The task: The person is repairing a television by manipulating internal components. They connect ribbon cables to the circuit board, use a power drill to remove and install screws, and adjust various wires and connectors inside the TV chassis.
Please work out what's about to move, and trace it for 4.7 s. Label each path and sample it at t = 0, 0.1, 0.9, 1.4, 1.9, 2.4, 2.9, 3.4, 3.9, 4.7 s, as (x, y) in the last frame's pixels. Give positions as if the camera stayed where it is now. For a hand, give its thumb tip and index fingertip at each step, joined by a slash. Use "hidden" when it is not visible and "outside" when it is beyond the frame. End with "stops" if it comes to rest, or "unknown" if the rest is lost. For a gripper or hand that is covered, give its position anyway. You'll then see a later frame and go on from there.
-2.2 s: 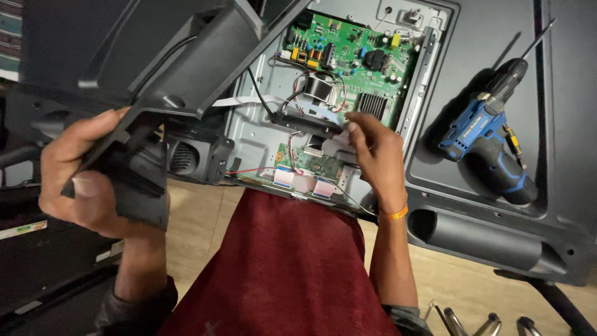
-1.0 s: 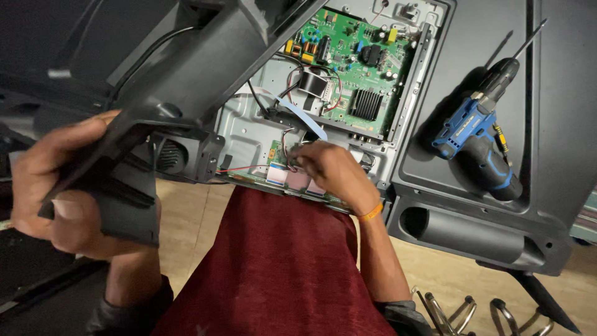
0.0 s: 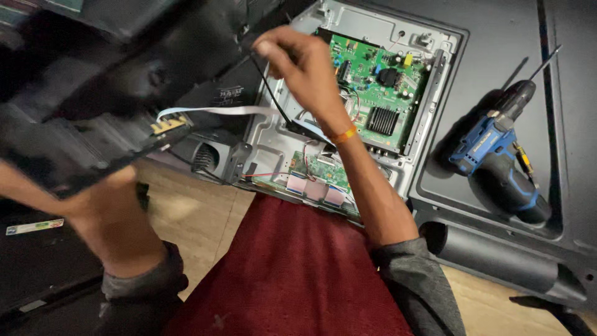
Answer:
black plastic TV back cover: (112, 75) (97, 69) outside outside outside (96, 227) (114, 228) outside outside outside
black power cord: (265, 82) (256, 77) (253, 55) (286, 18) (206, 139) (195, 171) (180, 159) (288, 69) (154, 293) (178, 240)
narrow yellow button board with white ribbon cable: (170, 124) (153, 127) (74, 207) outside outside outside (149, 333) outside outside outside
left hand: outside/(63, 62) outside/(25, 60) outside outside outside outside/(95, 311) (99, 330)/(87, 319) outside outside outside
right hand: (267, 46)/(262, 42) (315, 3)/(303, 9) (269, 54)/(266, 51) (377, 72)/(380, 63) (278, 147)/(288, 133) (164, 211)/(161, 193) (189, 149)/(187, 149) (423, 24)/(433, 21) (176, 194)/(181, 156) (120, 226)/(134, 234)

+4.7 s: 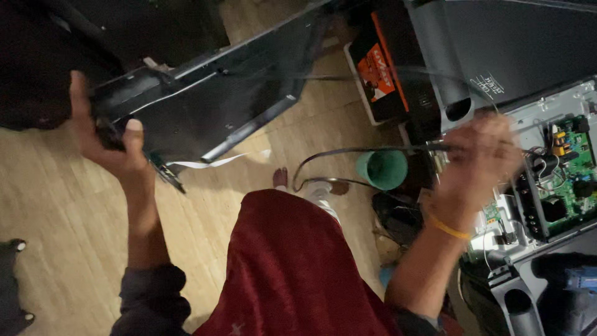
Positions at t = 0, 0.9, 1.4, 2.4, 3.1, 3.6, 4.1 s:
black plastic TV back cover: (210, 98) hidden hidden (416, 65) (410, 77) stops
black power cord: (373, 149) (333, 174) (380, 171) stops
narrow yellow button board with white ribbon cable: (166, 174) hidden hidden (432, 125) (445, 128) stops
smartphone in black grid-patterned case: hidden hidden hidden hidden hidden (365, 284) (354, 278)
right hand: (470, 124)/(454, 135) (354, 176)/(357, 174) (327, 258)/(328, 249) (348, 252)/(344, 249) (358, 288)/(345, 283) (379, 315)/(359, 293) (364, 308)/(348, 285)

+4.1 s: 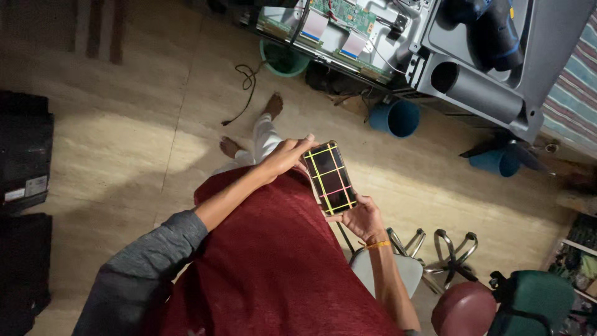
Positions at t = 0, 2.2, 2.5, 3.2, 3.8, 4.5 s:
narrow yellow button board with white ribbon cable: outside outside outside outside (205, 27) (201, 5)
left hand: (312, 135)/(320, 146) (348, 247)/(382, 222) (346, 207)/(385, 194) outside outside outside

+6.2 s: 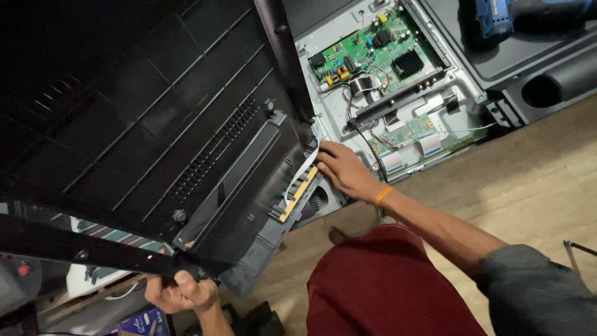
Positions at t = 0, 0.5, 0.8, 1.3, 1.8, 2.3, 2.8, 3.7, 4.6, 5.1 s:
black plastic TV back cover: (154, 135) (160, 137) (157, 139) (149, 139) (144, 138) (144, 135) (155, 139) (156, 157) (166, 161) (166, 159)
narrow yellow button board with white ribbon cable: (299, 193) (301, 195) (301, 193) (300, 191) (299, 191) (298, 187) (300, 189) (306, 177) (301, 190) (301, 190)
left hand: (179, 273)/(162, 265) (170, 267)/(150, 262) (149, 244)/(161, 239) (146, 253)/(166, 249) (154, 263)/(167, 252) (163, 256)/(184, 246) (192, 257)/(167, 262) (304, 190)/(300, 179) (294, 219)/(276, 216) (288, 217)/(278, 218)
right hand: (319, 167)/(313, 156) (325, 173)/(317, 163) (324, 171)/(318, 161) (325, 164)/(338, 138) (314, 165)/(334, 136) (313, 161)/(311, 147) (317, 167)/(311, 149) (315, 168)/(309, 152) (320, 166)/(315, 158) (320, 167)/(315, 158)

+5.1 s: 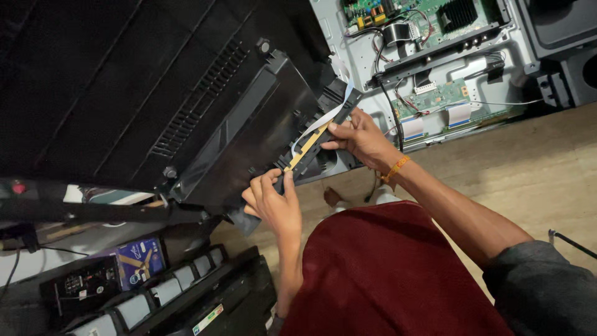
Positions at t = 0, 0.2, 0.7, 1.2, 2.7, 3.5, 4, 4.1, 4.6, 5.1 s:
black plastic TV back cover: (163, 93) (169, 85) (179, 61) (184, 56) (196, 63) (207, 57) (206, 56) (208, 59) (207, 57) (208, 54)
narrow yellow button board with white ribbon cable: (308, 147) (307, 146) (307, 136) (305, 139) (314, 135) stops
left hand: (290, 173)/(280, 173) (289, 173)/(278, 169) (284, 163)/(280, 160) (279, 168)/(280, 157) (284, 163)/(284, 155) (282, 163)/(286, 153) (282, 165)/(287, 153) (286, 163)/(286, 153) stops
right hand: (331, 125)/(327, 114) (331, 125)/(327, 116) (329, 124)/(327, 115) (306, 165)/(304, 143) (308, 174)/(290, 162) (310, 172)/(292, 163) (303, 171)/(299, 162) (302, 168)/(303, 154) (299, 166)/(292, 156) (303, 168)/(292, 160)

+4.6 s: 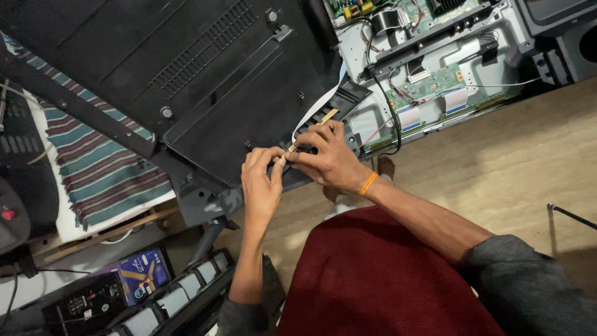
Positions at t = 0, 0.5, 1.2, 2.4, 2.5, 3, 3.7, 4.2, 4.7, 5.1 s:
black plastic TV back cover: (191, 61) (192, 58) (165, 15) (189, 38) (189, 36) (168, 18) (182, 4) (180, 4) (176, 17) (175, 18)
narrow yellow button board with white ribbon cable: (311, 132) (310, 134) (308, 130) (311, 131) (312, 130) (298, 136) (291, 133) (293, 134) (325, 116) (435, 27)
left hand: (282, 159)/(282, 154) (280, 161)/(281, 154) (282, 152)/(282, 146) (300, 153)/(284, 144) (301, 153)/(283, 144) (298, 150)/(283, 141) (299, 144)/(284, 134) (298, 144)/(283, 136) (297, 150)/(280, 139) (297, 151)/(277, 137)
right hand: (297, 166)/(289, 156) (301, 167)/(289, 161) (295, 165)/(293, 156) (333, 129)/(334, 115) (331, 129)/(334, 117) (302, 153)/(301, 134) (292, 135)/(294, 129) (297, 137)/(296, 131) (323, 126)/(323, 117) (463, 3)/(449, 5)

